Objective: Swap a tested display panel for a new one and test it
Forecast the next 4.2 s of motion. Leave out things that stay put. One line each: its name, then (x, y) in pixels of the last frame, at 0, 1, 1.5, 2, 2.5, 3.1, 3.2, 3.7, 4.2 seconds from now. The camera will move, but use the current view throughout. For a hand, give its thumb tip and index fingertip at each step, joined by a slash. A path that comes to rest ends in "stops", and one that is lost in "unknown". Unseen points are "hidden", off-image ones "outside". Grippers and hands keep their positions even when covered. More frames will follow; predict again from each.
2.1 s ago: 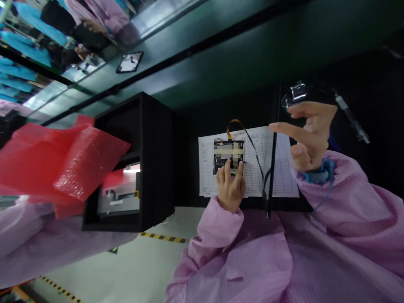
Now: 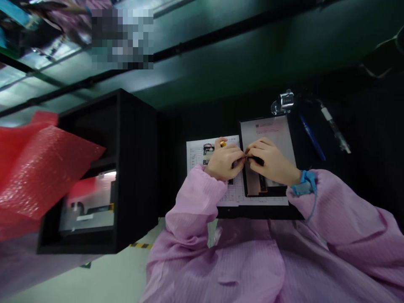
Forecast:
display panel with black flex cable: (268, 157) (268, 157) (268, 158) (267, 159) (271, 154) (244, 174) (232, 168) (177, 131) hidden
orange ribbon cable of the test board: (227, 146) (223, 124) stops
left hand: (243, 157)/(243, 164) (205, 140)/(193, 124) (266, 190)/(253, 174) (270, 190)/(254, 175) (263, 185)/(239, 173) (235, 207)/(227, 190) (223, 207)/(214, 191) (169, 163)/(156, 149) unknown
right hand: (250, 159)/(247, 161) (264, 140)/(258, 146) (284, 125)/(281, 118) (277, 124)/(281, 114) (274, 131)/(283, 115) (269, 142)/(271, 124) (260, 154)/(253, 142) (278, 134)/(255, 139) (281, 130)/(267, 136)

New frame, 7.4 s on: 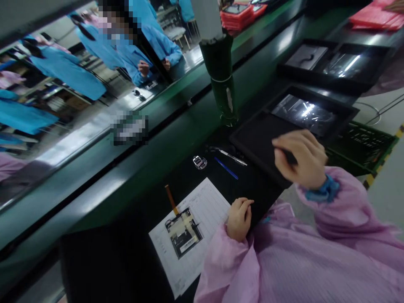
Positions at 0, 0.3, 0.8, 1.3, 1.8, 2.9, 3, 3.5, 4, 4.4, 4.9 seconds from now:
display panel with black flex cable: (304, 114) (304, 114) (305, 105) (303, 91) (296, 87) (221, 221) (225, 209) (225, 198) (214, 200) stops
left hand: (248, 206)/(254, 202) (247, 205)/(254, 202) (247, 205)/(253, 202) (246, 204)/(253, 202) (245, 204)/(248, 197) (166, 219)/(179, 212) (158, 208)/(167, 205) (176, 200)/(167, 194) (171, 199)/(155, 196) (168, 200)/(158, 194) (167, 201)/(170, 198)
right hand: (273, 143)/(273, 136) (291, 125)/(302, 116) (310, 110)/(310, 120) (330, 90)/(331, 83) (328, 96)/(322, 99) (238, 194)/(231, 189) (243, 193)/(237, 185) (238, 226)/(250, 229) (229, 229)/(232, 235) (234, 239)/(241, 244) (205, 206)/(197, 188)

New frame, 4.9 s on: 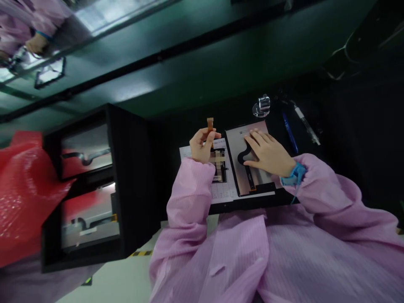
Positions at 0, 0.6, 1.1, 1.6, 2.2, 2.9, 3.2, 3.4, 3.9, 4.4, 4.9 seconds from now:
orange ribbon cable of the test board: (210, 128) (217, 138) (224, 146) hidden hidden hidden hidden hidden (216, 145) stops
left hand: (215, 131)/(215, 129) (220, 136)/(224, 138) (228, 144)/(230, 150) (231, 152)/(231, 159) (231, 152)/(232, 159) (234, 157)/(230, 162) (235, 157)/(231, 161) (235, 156)/(231, 160) (224, 178)/(220, 168) (226, 180)/(226, 169) (245, 191)/(242, 177)
right hand: (244, 159)/(244, 136) (243, 160)/(240, 139) (247, 146)/(238, 156) (239, 156)/(242, 160) (238, 155)/(240, 159) (238, 158)/(240, 161) (238, 158)/(240, 161) (238, 157)/(238, 161) (250, 144)/(245, 143) (272, 143)/(268, 140) (291, 160)/(288, 155)

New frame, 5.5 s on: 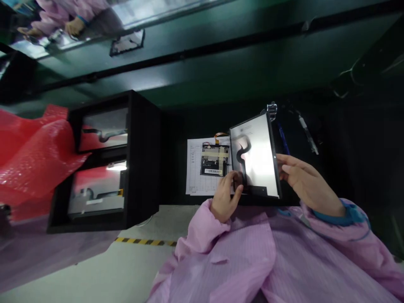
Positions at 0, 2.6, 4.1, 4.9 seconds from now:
display panel with black flex cable: (254, 157) (234, 149) (233, 145) (230, 146)
clear protective film: hidden hidden (246, 173) (226, 137)
left hand: (240, 185)/(237, 173) (221, 160)/(225, 152) (207, 158)/(217, 155) (210, 155)/(216, 150)
right hand: (280, 164)/(272, 157) (276, 116)/(273, 110) (275, 183)/(273, 186) (235, 98)/(234, 105)

